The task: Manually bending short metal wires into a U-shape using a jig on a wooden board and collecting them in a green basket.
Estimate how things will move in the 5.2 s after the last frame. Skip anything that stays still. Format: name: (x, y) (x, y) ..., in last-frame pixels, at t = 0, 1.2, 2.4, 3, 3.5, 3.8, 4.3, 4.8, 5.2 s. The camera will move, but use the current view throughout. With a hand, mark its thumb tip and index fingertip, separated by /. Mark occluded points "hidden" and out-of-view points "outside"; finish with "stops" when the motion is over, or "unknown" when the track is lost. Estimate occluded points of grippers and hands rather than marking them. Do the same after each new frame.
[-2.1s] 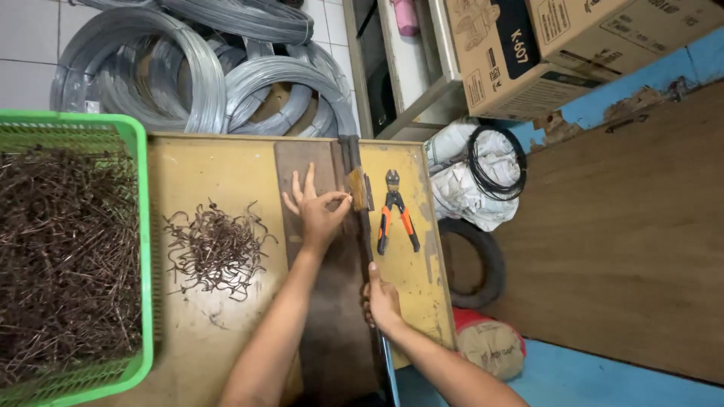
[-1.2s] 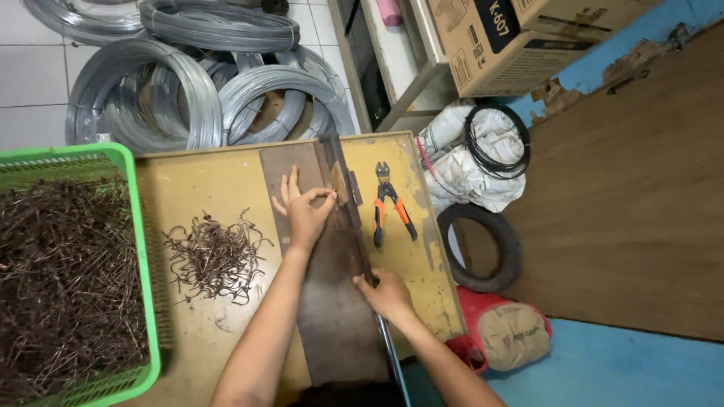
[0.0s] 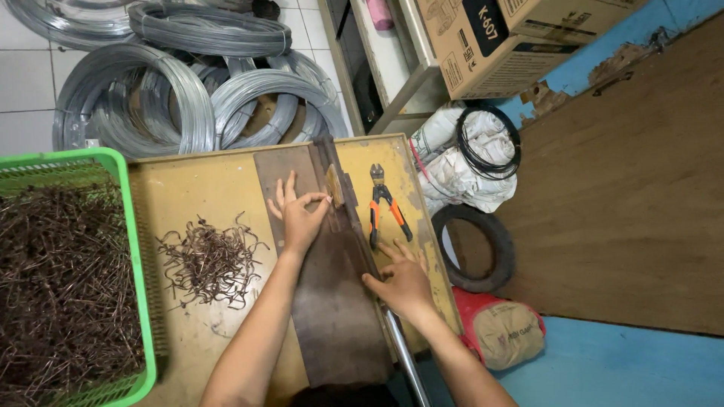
metal bending jig lever: (374, 271) (373, 272) (367, 278) (340, 286) stops
short copper-colored wire: (334, 200) (335, 211) (322, 242) (269, 261) (205, 266) (201, 265) hidden hidden hidden
left hand: (330, 201)/(327, 199) (328, 216)/(327, 216) (312, 252)/(310, 248) (263, 275)/(257, 268) (193, 284)/(185, 282) (190, 283)/(181, 281) (198, 309)/(162, 289) (26, 316)/(9, 300) (39, 298)/(30, 292)
right hand: (365, 276)/(377, 287) (366, 277)/(380, 279) (356, 283)/(371, 280) (275, 251)/(282, 239) (219, 251)/(225, 244) (212, 252)/(222, 244) (176, 248)/(185, 244) (63, 284)/(62, 275) (61, 279)/(71, 273)

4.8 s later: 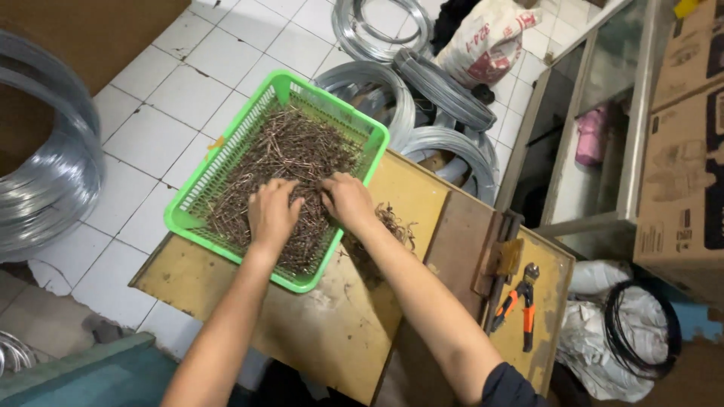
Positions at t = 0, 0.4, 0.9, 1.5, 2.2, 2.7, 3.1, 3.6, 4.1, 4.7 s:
metal bending jig lever: (489, 321) (489, 321) (489, 321) (489, 321) (511, 348) (497, 347) (511, 351) (519, 346) stops
short copper-colored wire: hidden hidden (310, 181) (417, 229) (483, 269) (487, 268) (492, 262) (494, 256) (488, 254) (499, 260)
left hand: (300, 201)/(298, 186) (300, 195)/(297, 188) (304, 183)/(304, 178) (404, 239)/(409, 225) (469, 264)/(471, 261) (475, 266)/(474, 262) (479, 261)/(478, 257) (479, 254)/(480, 251) (474, 253)/(475, 251) (491, 260)/(490, 258)
right hand: (325, 197)/(326, 191) (316, 193)/(322, 193) (313, 183)/(311, 178) (429, 227)/(433, 222) (504, 306)/(517, 304) (479, 361)/(490, 362) (498, 365)/(506, 374) (505, 363)/(508, 369) (508, 360)/(510, 370) (510, 361)/(513, 368)

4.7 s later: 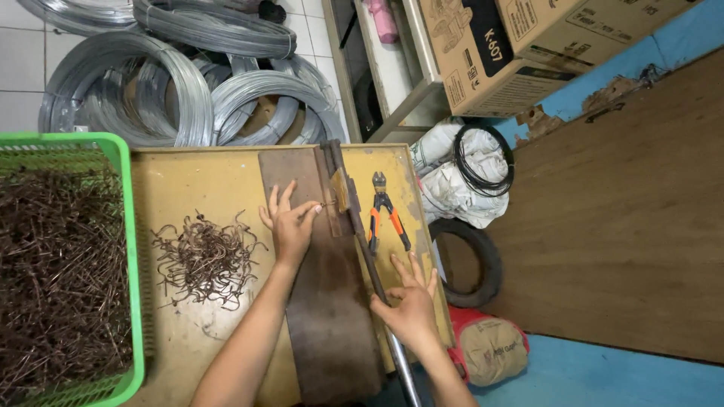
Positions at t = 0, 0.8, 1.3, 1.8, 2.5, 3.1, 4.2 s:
metal bending jig lever: (376, 280) (374, 280) (375, 278) (376, 276) (370, 277) (366, 274) (366, 269)
left hand: (320, 209)/(320, 207) (331, 203)/(328, 200) (334, 203)/(332, 198) stops
right hand: (375, 301)/(382, 303) (372, 304)/(379, 305) (373, 303)/(382, 310) (375, 301)/(380, 307) (368, 299)/(362, 306) (351, 273)/(362, 297) (356, 279)/(357, 299)

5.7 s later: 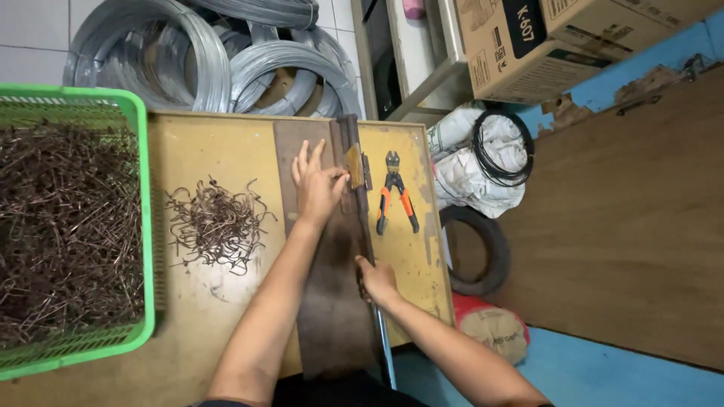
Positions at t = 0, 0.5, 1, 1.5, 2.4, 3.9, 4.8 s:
metal bending jig lever: (369, 251) (370, 254) (372, 256) (375, 257) (385, 256) (372, 264) (339, 266)
short copper-colored wire: (350, 175) (350, 177) (352, 179) (352, 180) (349, 187) (333, 227) (225, 233)
left hand: (348, 178)/(346, 176) (349, 180)/(347, 180) (349, 181)/(348, 179) (347, 184)/(347, 181) (346, 189)/(347, 187) (325, 234)/(322, 231) (210, 247)/(207, 245)
right hand: (360, 259)/(360, 277) (361, 262)/(361, 279) (362, 264)/(361, 281) (363, 264)/(381, 268) (376, 262)/(388, 268) (364, 270)/(375, 276) (244, 228)/(241, 225)

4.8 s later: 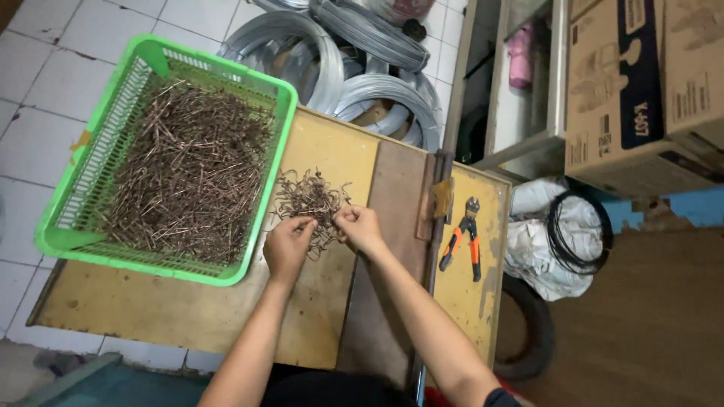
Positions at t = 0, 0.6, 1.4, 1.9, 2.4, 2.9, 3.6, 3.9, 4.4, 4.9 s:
metal bending jig lever: (428, 283) (428, 283) (428, 283) (428, 283) (428, 283) (428, 283) (452, 294) (454, 284) (456, 281) (465, 278)
short copper-colored wire: hidden hidden hidden hidden hidden (285, 196) (411, 219) (419, 207) (429, 202) (433, 207)
left hand: (315, 226)/(312, 223) (320, 225)/(315, 221) (190, 217)/(184, 194) (194, 209)/(189, 193) (186, 201)/(159, 182) (285, 198)/(281, 189) (397, 231)/(400, 233) (407, 214)/(407, 212) (414, 206)/(415, 205) (419, 205)/(421, 203)
right hand: (339, 220)/(337, 217) (336, 221)/(342, 215) (233, 190)/(234, 193) (216, 202)/(218, 193) (214, 185)/(210, 180) (293, 202)/(290, 199) (443, 276)/(447, 266) (443, 293)/(454, 288) (442, 284)/(452, 288) (453, 284)/(463, 291)

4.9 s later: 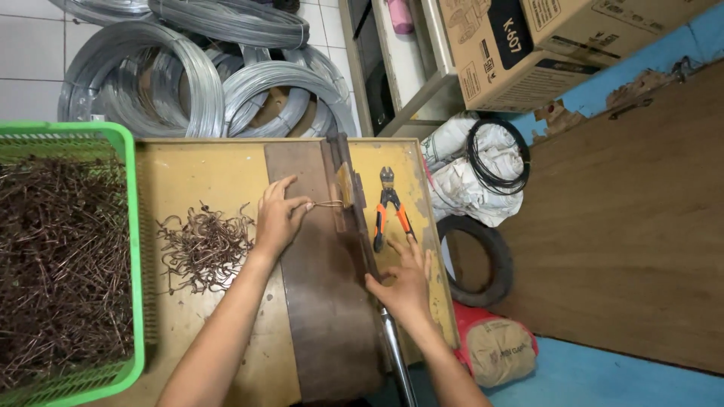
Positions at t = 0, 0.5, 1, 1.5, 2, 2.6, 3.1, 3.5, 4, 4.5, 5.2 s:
left hand: (310, 207)/(312, 203) (313, 207)/(314, 205) (314, 209)/(306, 212) (311, 207)/(308, 210) (313, 209)/(311, 208) (316, 193)/(311, 194) (311, 205)/(308, 205) (313, 205)/(313, 205) (312, 208)/(312, 206) stops

